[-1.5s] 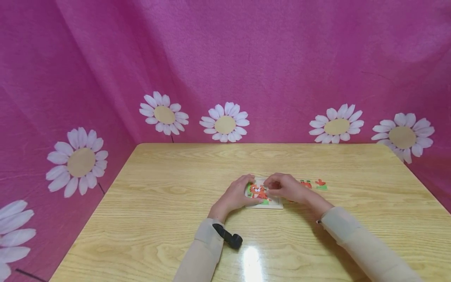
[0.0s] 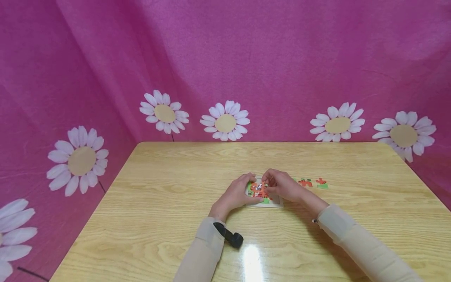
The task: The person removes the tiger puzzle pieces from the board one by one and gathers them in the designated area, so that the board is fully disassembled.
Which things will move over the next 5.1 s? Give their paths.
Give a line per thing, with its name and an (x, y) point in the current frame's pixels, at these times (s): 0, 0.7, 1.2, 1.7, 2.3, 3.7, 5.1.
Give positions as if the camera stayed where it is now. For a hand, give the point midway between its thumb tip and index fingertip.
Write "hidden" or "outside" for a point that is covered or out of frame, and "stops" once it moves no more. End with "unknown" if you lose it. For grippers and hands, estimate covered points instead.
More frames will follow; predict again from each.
orange tiger center puzzle piece: (263, 190) (265, 190) (274, 189) (283, 190) (297, 194) (312, 199) hidden
right hand: (265, 184) (268, 182) (277, 182) (285, 183) (299, 187) (311, 190) (271, 195)

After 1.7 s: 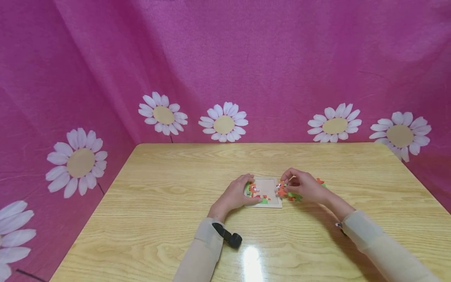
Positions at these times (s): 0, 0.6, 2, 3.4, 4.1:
orange tiger center puzzle piece: (281, 190) (295, 194) (310, 199) hidden (311, 199)
right hand: (283, 184) (297, 187) (309, 190) (270, 196) (267, 197)

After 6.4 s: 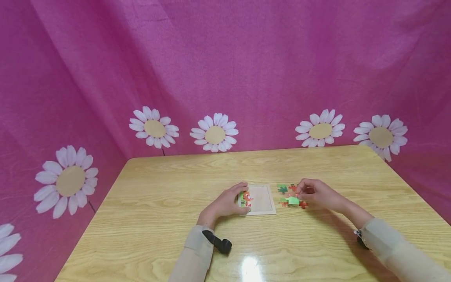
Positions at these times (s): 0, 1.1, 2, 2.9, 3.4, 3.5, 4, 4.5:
green edge puzzle piece with tiger paws: (293, 200) (315, 203) stops
right hand: (296, 193) (317, 195) (317, 195) (307, 194) (283, 194) (279, 194) (258, 193) (249, 191)

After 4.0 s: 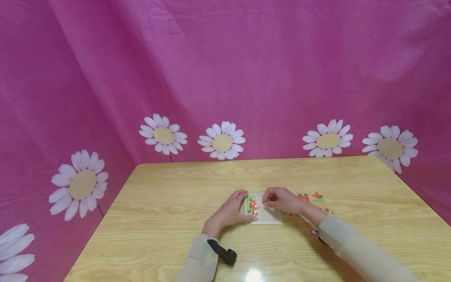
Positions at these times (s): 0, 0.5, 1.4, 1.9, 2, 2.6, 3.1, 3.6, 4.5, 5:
green corner puzzle piece with tiger ear: (252, 200) (252, 200) (251, 199) (251, 199) (251, 199) (252, 199) (251, 199) (251, 199) (257, 200) (266, 204)
right hand: (265, 201) (256, 199) (255, 199) (255, 199) (255, 199) (254, 197) (254, 196) (255, 195) (262, 195) (270, 199)

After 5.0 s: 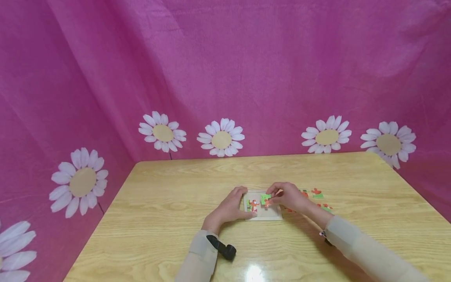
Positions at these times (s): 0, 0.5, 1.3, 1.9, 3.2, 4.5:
green corner puzzle piece with tiger ear: (266, 201) (276, 206) (290, 215) (295, 220) stops
right hand: (269, 196) (279, 201) (292, 210) (296, 215) (297, 212) (260, 201)

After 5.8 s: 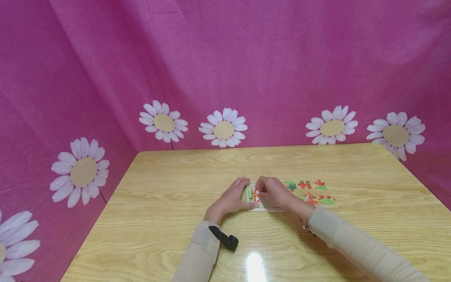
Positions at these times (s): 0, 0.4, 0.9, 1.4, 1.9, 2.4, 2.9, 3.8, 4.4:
edge puzzle piece with tiger cheek: (254, 194) (254, 193) (261, 194) (272, 196) (283, 198) (296, 201) (307, 206) (315, 211) (316, 211)
right hand: (259, 189) (259, 189) (267, 189) (278, 192) (288, 194) (300, 197) (311, 201) (318, 206) (318, 207)

